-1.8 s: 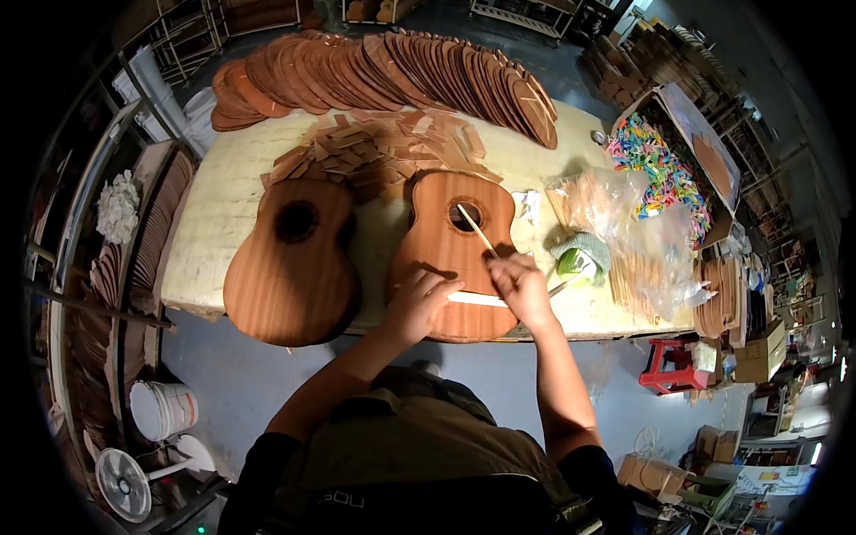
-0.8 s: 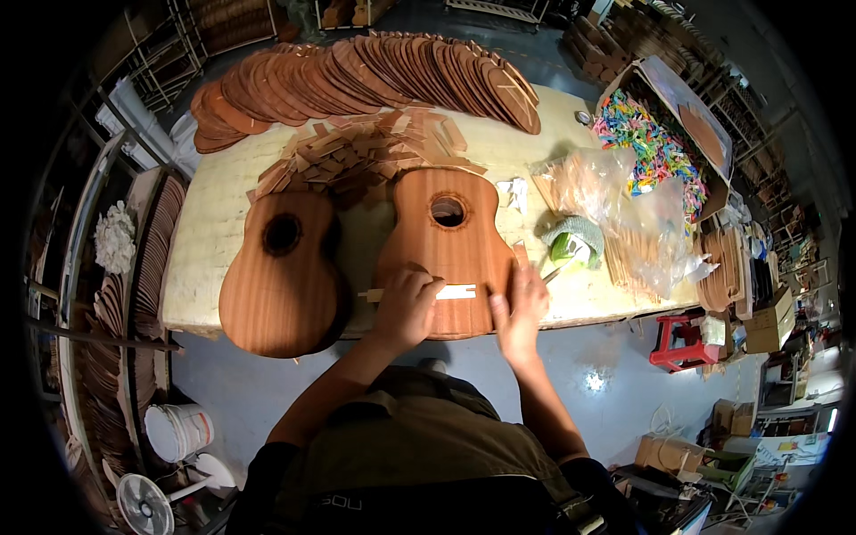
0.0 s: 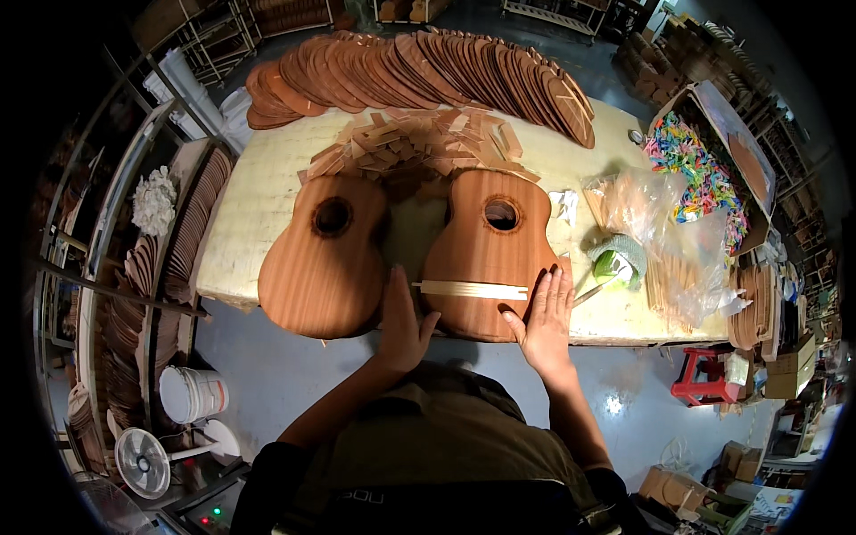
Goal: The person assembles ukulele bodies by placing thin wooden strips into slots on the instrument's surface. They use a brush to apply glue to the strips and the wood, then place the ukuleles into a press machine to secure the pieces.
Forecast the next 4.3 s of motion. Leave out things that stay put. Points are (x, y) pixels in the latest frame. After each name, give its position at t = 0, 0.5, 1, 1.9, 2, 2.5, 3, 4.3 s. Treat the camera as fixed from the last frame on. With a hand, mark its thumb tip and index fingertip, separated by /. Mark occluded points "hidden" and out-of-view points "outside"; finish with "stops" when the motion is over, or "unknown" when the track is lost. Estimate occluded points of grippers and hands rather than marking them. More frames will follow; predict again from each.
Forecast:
white toothbrush for glue: (598, 288) (598, 288) (632, 286) (602, 267) (586, 276) (586, 265) (616, 278) (603, 288)
bunch of long pale wooden braces: (472, 289) (484, 289) (482, 279) (526, 295) (521, 294) (514, 288) (486, 259) (472, 223)
left hand: (437, 313)/(408, 271) (461, 298)/(468, 269) (467, 286)/(469, 279) (513, 290)/(532, 300) (509, 287)/(528, 297) (507, 277)/(522, 287) (476, 256)/(491, 257) (477, 221)/(467, 220)
right hand: (502, 316)/(548, 274) (580, 292)/(615, 290) (620, 304)/(623, 300) (590, 297)/(599, 278) (578, 306)/(587, 288) (580, 298)/(588, 280) (598, 289)/(602, 286) (532, 203)/(531, 201)

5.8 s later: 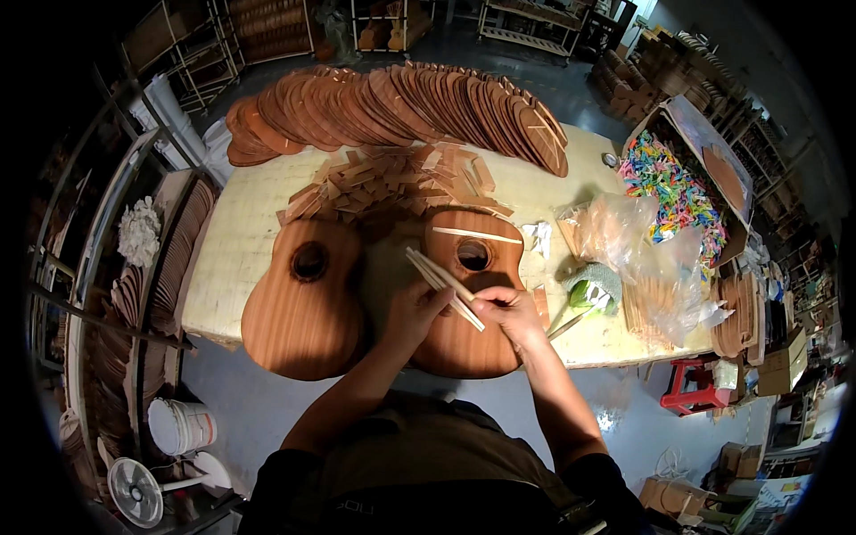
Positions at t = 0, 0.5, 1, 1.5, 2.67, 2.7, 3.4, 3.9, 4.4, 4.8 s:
long pale wooden brace: (445, 277) (460, 272) (472, 275) stops
bunch of long pale wooden braces: (445, 292) (435, 296) (435, 298) (433, 295) (289, 268) (289, 268) (280, 262) (291, 289) (305, 283) (301, 283)
left hand: (450, 292)/(450, 289) (439, 298)/(420, 273) (438, 297)/(424, 270) (437, 300)/(429, 286) (296, 267)/(293, 263) (296, 267)/(293, 263) (287, 267)/(286, 262) (287, 316)/(282, 305) (288, 313)/(282, 290) (288, 315)/(282, 291)
right hand: (477, 302)/(477, 298) (504, 286)/(499, 270) (508, 299)/(522, 278) (482, 307)/(486, 290) (356, 262)/(365, 235) (359, 265)/(373, 238) (347, 273)/(358, 254) (328, 301)/(331, 298) (345, 306)/(356, 281) (347, 315)/(358, 288)

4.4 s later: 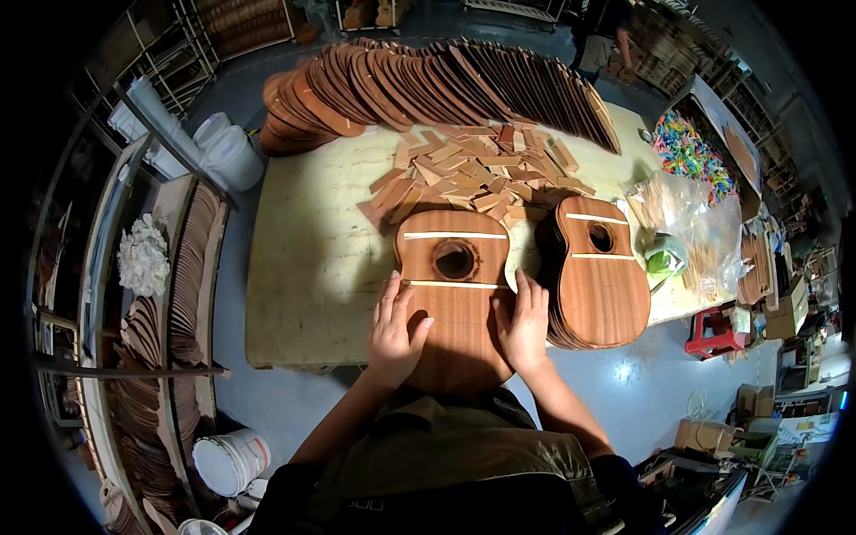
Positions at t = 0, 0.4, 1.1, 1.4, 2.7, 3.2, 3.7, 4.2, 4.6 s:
small brown rectangular wooden plate: hidden hidden hidden hidden (607, 173) (603, 303) (595, 285) (602, 288) (587, 288)
left hand: (426, 322)/(413, 296) (420, 323)/(408, 297) (480, 317)/(476, 298) (575, 297)/(573, 287) (583, 288)/(582, 276) (591, 300)/(595, 295) (584, 288)/(580, 269) (611, 290)/(599, 267) (600, 301)/(592, 279)
right hand: (498, 302)/(512, 274) (496, 310)/(506, 281) (617, 206)/(618, 196) (573, 200)/(579, 180) (615, 190)/(611, 188) (624, 276)/(610, 263) (617, 298)/(619, 282) (617, 315)/(627, 294) (645, 296)/(657, 294)

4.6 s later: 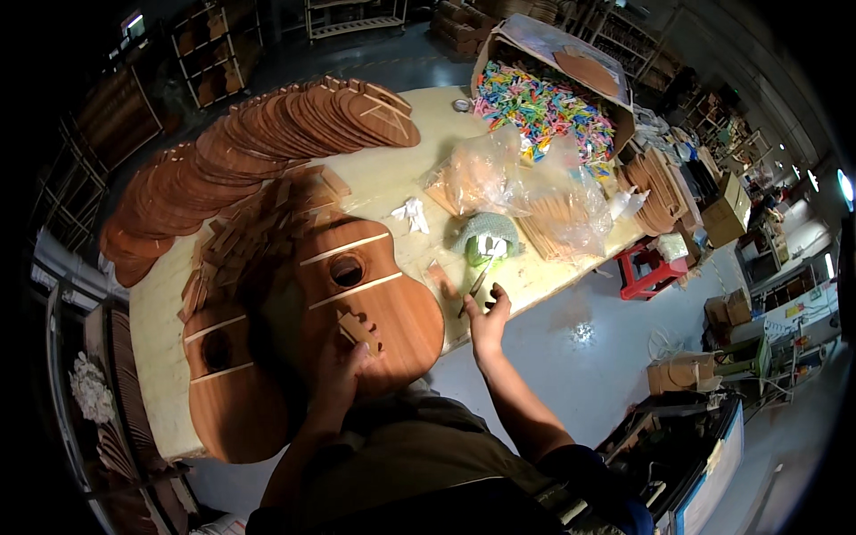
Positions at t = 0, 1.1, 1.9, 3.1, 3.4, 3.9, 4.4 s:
white toothbrush for glue: (480, 278) (504, 277) (479, 282) (396, 296) (386, 288) (354, 318) (302, 400)
small brown rectangular wooden plate: (354, 329) (352, 339) (365, 324) (378, 332) (380, 325) (367, 330) (367, 330)
small brown rectangular wooden plate: hidden hidden hidden (355, 367) (363, 365) (317, 350) (287, 353)
left hand: (363, 343)/(357, 318) (361, 352)/(352, 324) (361, 332)/(373, 317) (359, 379)/(347, 357) (367, 382)/(358, 359) (314, 349)/(327, 334) (275, 353)/(297, 343)
right hand: (471, 297)/(492, 287) (509, 289)/(507, 289) (500, 292)/(491, 299) (407, 330)/(408, 328) (404, 323)/(410, 317) (394, 327)/(402, 325) (356, 377)/(359, 362)

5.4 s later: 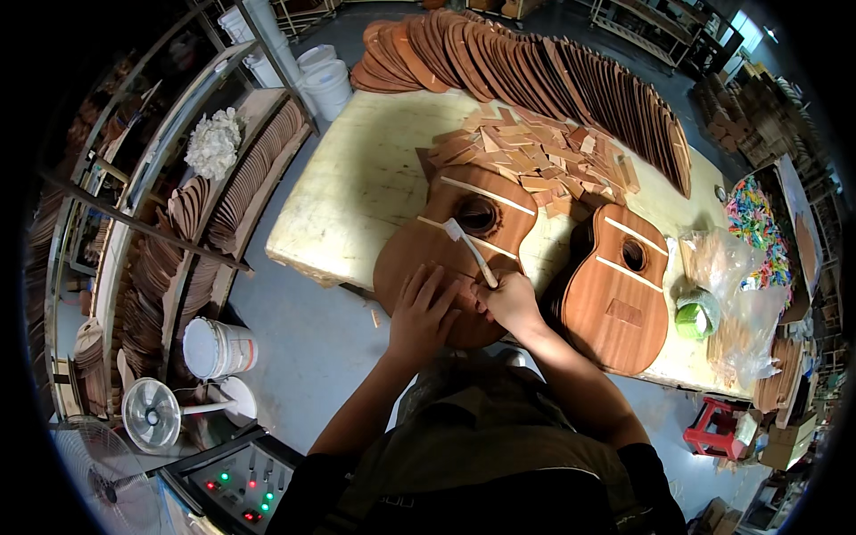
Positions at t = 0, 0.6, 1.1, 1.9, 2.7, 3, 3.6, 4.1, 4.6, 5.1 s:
white toothbrush for glue: (472, 251) (754, 287) (725, 336) (717, 346) stops
small brown rectangular wooden plate: (455, 286) (437, 281) (454, 281) stops
bunch of short pale wooden strips: hidden hidden hidden hidden (612, 331) (625, 337) (628, 340) (629, 347) (624, 342) (616, 342)
left hand: (452, 311)/(457, 284) (439, 307)/(443, 285) (599, 337)/(600, 328) (607, 338)/(605, 333) (608, 365)/(620, 359) (601, 355)/(616, 343) (604, 352)/(619, 334) (602, 349)/(619, 338) (606, 352)/(625, 332) (605, 344)/(612, 337)
right hand: (477, 288)/(479, 292) (678, 294)/(671, 296) (674, 338)/(671, 344) (696, 254)/(695, 255) (630, 347)/(631, 325) (641, 358)/(656, 335) (673, 346)/(674, 345) (712, 316)/(723, 307) (618, 363)/(650, 332) (653, 346)/(674, 344)

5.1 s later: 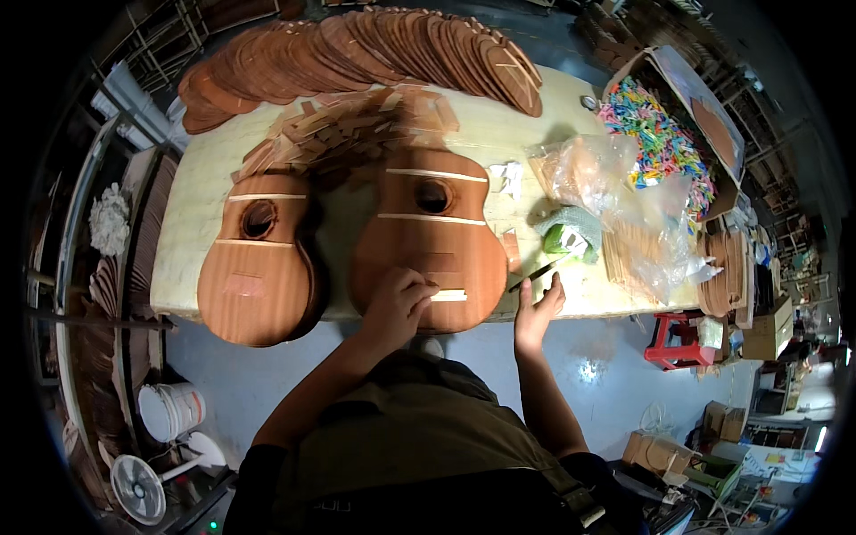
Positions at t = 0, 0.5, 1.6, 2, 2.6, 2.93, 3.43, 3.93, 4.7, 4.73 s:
white toothbrush for glue: (550, 266) (590, 266) (462, 332) (559, 258) (544, 268) stops
bunch of short pale wooden strips: (443, 294) (440, 295) (443, 264) (427, 271) (427, 269) (401, 266) (406, 272) (403, 276) (321, 265) (312, 267)
short pale wooden strip: hidden hidden hidden hidden (439, 266) (463, 267) (463, 259) (458, 257) (450, 261) (450, 261)
left hand: (429, 300)/(435, 290) (425, 302)/(434, 292) (431, 256)/(451, 261) (422, 259)/(438, 255) (427, 270)/(433, 264) (398, 266)/(402, 259) (409, 273)/(410, 261) (404, 277)/(405, 265) (318, 275)/(324, 254) (308, 274)/(314, 254)
right hand: (521, 284)/(551, 275) (582, 282)/(586, 274) (498, 333)/(499, 316) (548, 264)/(550, 263) (452, 296)/(456, 287) (476, 295)/(474, 289) (480, 289)/(479, 278) (475, 296)/(473, 280) (378, 300)/(372, 292) (380, 300)/(371, 290)

